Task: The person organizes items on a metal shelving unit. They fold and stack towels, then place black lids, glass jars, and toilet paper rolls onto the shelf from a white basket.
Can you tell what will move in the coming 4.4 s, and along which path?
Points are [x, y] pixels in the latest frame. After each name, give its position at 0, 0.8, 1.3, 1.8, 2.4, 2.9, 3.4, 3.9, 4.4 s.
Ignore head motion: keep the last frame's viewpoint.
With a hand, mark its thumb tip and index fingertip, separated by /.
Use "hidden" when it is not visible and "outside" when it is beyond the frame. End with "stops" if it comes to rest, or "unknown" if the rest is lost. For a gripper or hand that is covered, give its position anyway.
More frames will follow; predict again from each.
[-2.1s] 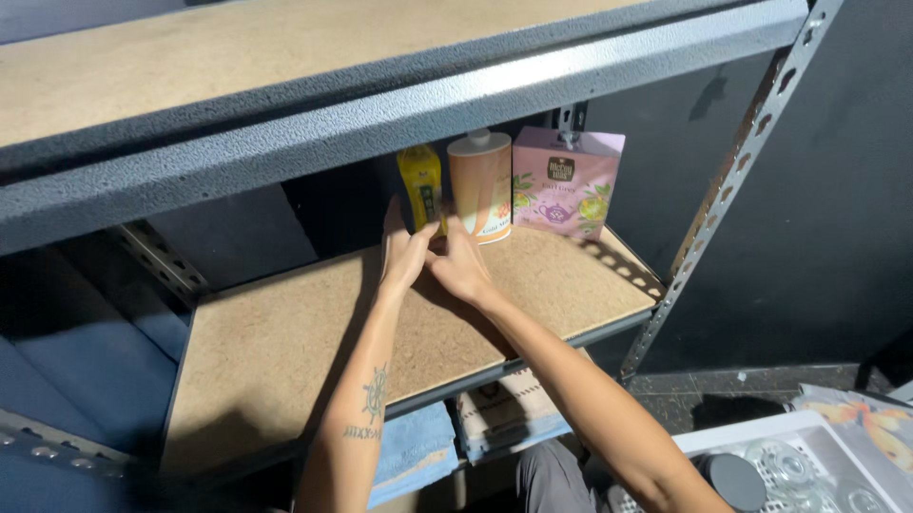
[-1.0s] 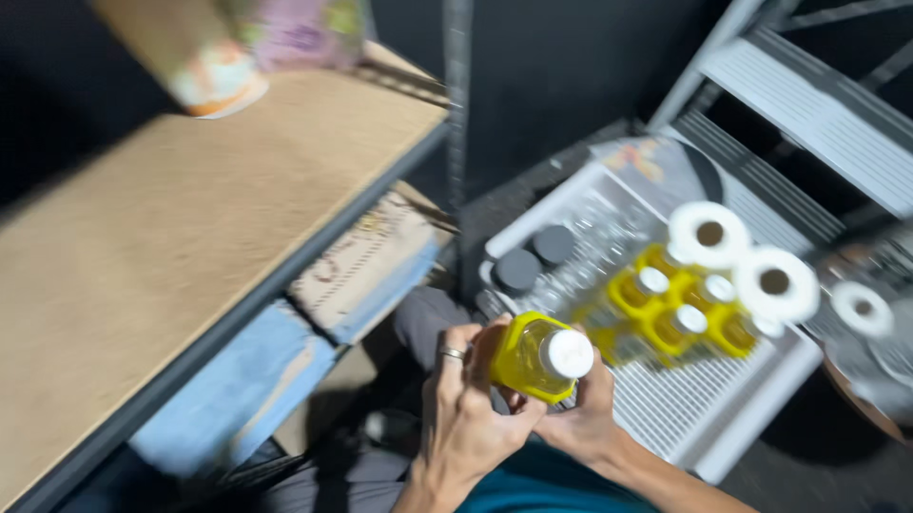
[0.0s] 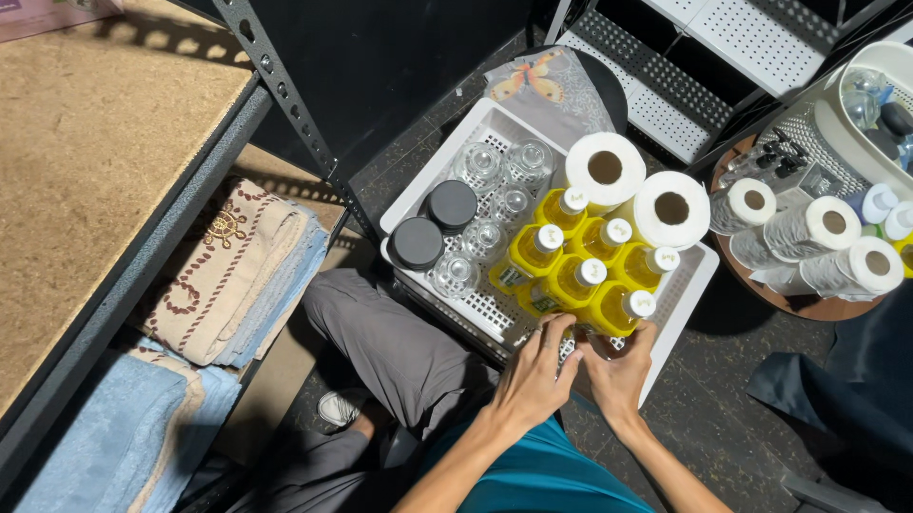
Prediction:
yellow bottle with white cap: [616, 309] hidden hidden hidden hidden hidden [652, 342] stops
pink tea box: [50, 13] [50, 13] [50, 13] [50, 13] outside outside [436, 382] [742, 456] [810, 336]
left hand: [580, 361]/[576, 326] [365, 402]/[372, 391] unknown
right hand: [584, 342]/[621, 333] [424, 375]/[416, 358] [378, 367]/[344, 340] [330, 322]/[324, 324] outside [131, 131]/[154, 18] [481, 459]/[487, 355] outside/[763, 399] [800, 421]/[882, 337]

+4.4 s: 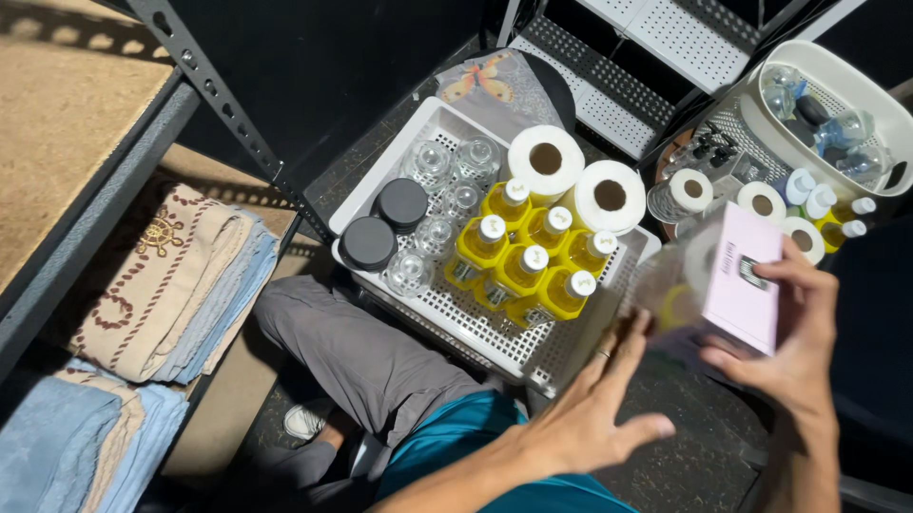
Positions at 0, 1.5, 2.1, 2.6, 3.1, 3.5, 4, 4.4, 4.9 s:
pink tea box: [713, 285] hidden hidden hidden [653, 252] [653, 252] [653, 252] [653, 252] hidden
orange and white powder bottle: outside outside outside outside [418, 333] [515, 319] [497, 296] [491, 289] [491, 289]
left hand: [671, 433]/[644, 314] [439, 303]/[433, 310] outside outside [406, 390]/[345, 333] [493, 355]/[465, 294] [486, 340]/[457, 287] [461, 352]/[444, 305] [296, 471]/[280, 457]
right hand: [710, 364]/[770, 280] [388, 339]/[378, 330] outside outside [455, 368]/[456, 311] [531, 350]/[553, 318] [514, 334]/[529, 313] [502, 363]/[500, 366] [353, 359]/[321, 337]

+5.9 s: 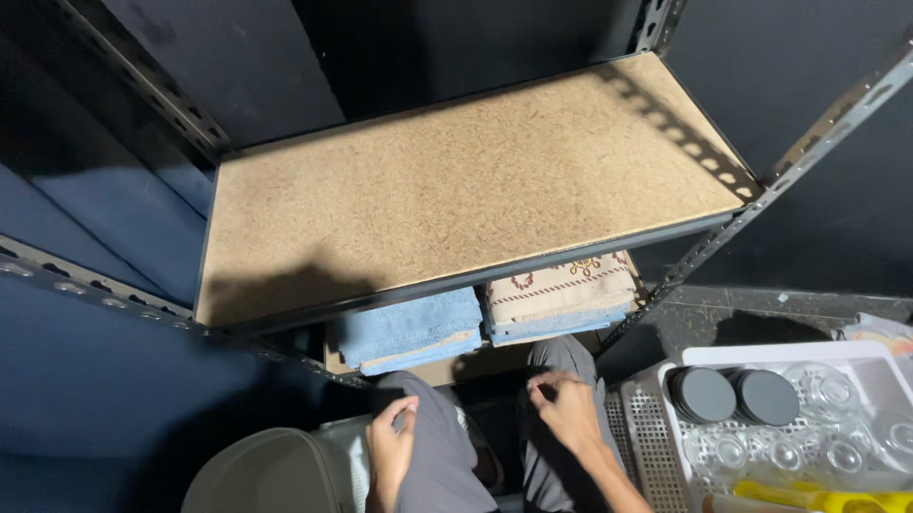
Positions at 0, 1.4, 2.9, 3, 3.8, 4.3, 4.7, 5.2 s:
blue towel with gold pattern: [409, 325] [442, 437] outside outside outside outside outside hidden
beige embroidered towel: hidden [413, 322] [413, 322] [413, 322] [405, 326] [423, 369] [455, 422] outside
left hand: [413, 415]/[417, 405] [391, 491]/[404, 460] [342, 503]/[346, 474] [348, 508]/[350, 479] [364, 306]/[358, 294] [382, 343]/[369, 334] [400, 421]/[404, 412] outside
right hand: [532, 397]/[531, 389] [497, 428]/[485, 424] outside outside [431, 281]/[437, 279] [463, 334]/[474, 312] [514, 435]/[493, 431] outside

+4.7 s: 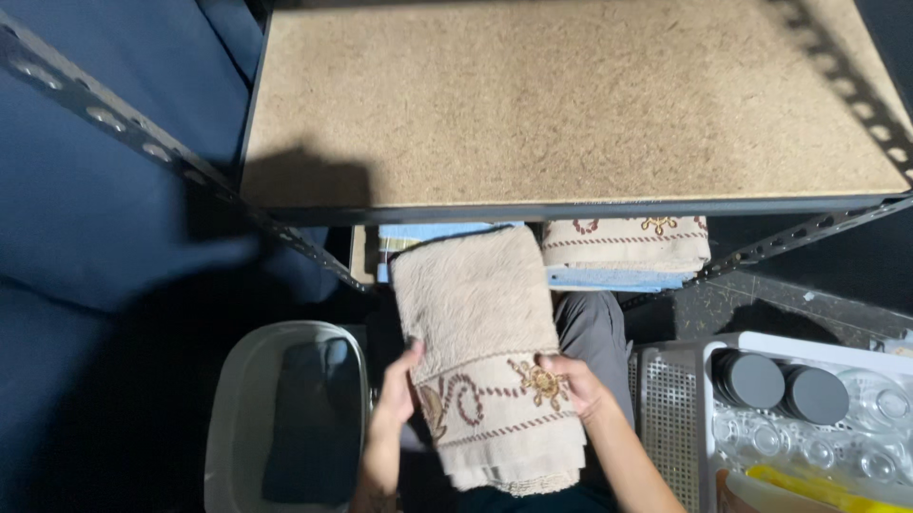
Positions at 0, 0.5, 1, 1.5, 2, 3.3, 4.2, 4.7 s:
beige embroidered towel: [485, 356] [326, 436] [288, 443] [300, 421] [300, 421] [300, 421] hidden hidden
blue towel with checkered stripes: [435, 232] [435, 232] [435, 232] [435, 232] [446, 260] [456, 343] [288, 430] [279, 436]
left hand: [425, 343]/[426, 335] [285, 431]/[280, 423] [273, 429]/[238, 399] [344, 391]/[339, 371] [410, 224]/[394, 226] [416, 385]/[431, 379] [281, 456]/[248, 419] [359, 416]/[348, 382]
right hand: [537, 378]/[513, 370] [396, 468]/[378, 459] [309, 463]/[352, 405] [383, 425]/[367, 405] [479, 232]/[489, 204] [497, 350]/[484, 339] [304, 470]/[329, 407] [350, 449]/[343, 418]

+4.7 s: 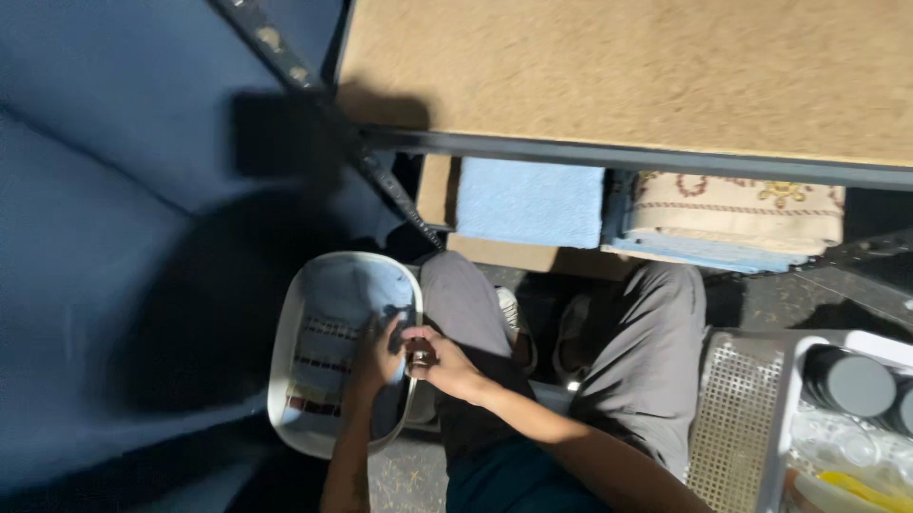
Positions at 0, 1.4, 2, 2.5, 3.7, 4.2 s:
blue towel with checkered stripes: [529, 204] [525, 258] [480, 360] [348, 359] [345, 334] [345, 334]
left hand: [411, 348]/[404, 315] [512, 293]/[488, 280] [446, 406]/[437, 374] [300, 405]/[277, 385] [480, 314]/[482, 289] [475, 311]/[479, 289]
right hand: [406, 376]/[400, 347] [559, 282]/[574, 259] [515, 322]/[519, 305] [388, 365]/[400, 322] [672, 309]/[664, 303] [667, 313]/[656, 306]

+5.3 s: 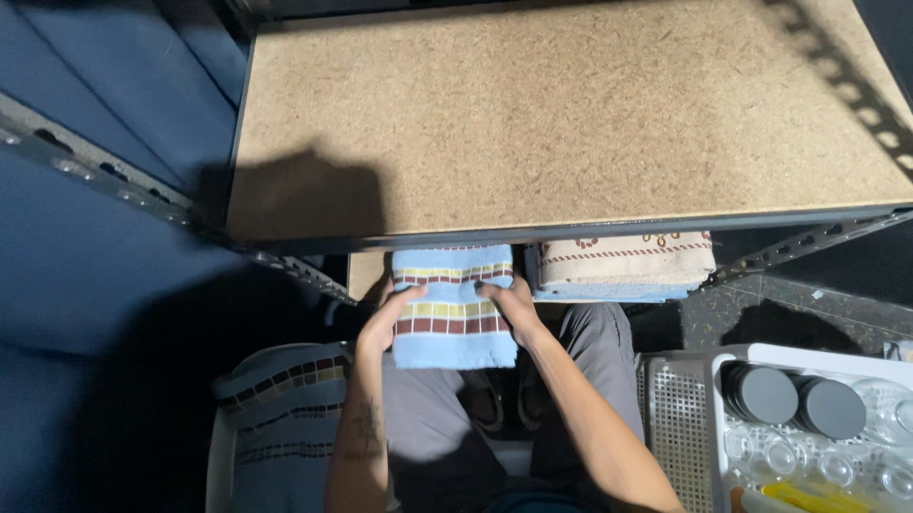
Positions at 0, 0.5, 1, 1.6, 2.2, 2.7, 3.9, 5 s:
blue towel with checkered stripes: [452, 305] [429, 420] [271, 488] [274, 445] [266, 397] stops
beige embroidered towel: [626, 259] [626, 259] [626, 259] [626, 259] [626, 259] [626, 259] [584, 266] [568, 352]
left hand: [433, 297]/[401, 286] [405, 444]/[395, 415] [239, 501]/[195, 473] [258, 483]/[235, 454] [432, 388]/[430, 361] [439, 386]/[441, 359] [553, 220]/[530, 208] [525, 335]/[531, 337]
right hand: [470, 295]/[500, 277] [457, 395]/[448, 388] [316, 478]/[333, 415] [354, 495]/[347, 459] [564, 370]/[565, 344] [571, 366]/[565, 353] [646, 227]/[643, 230] [644, 315]/[643, 299]

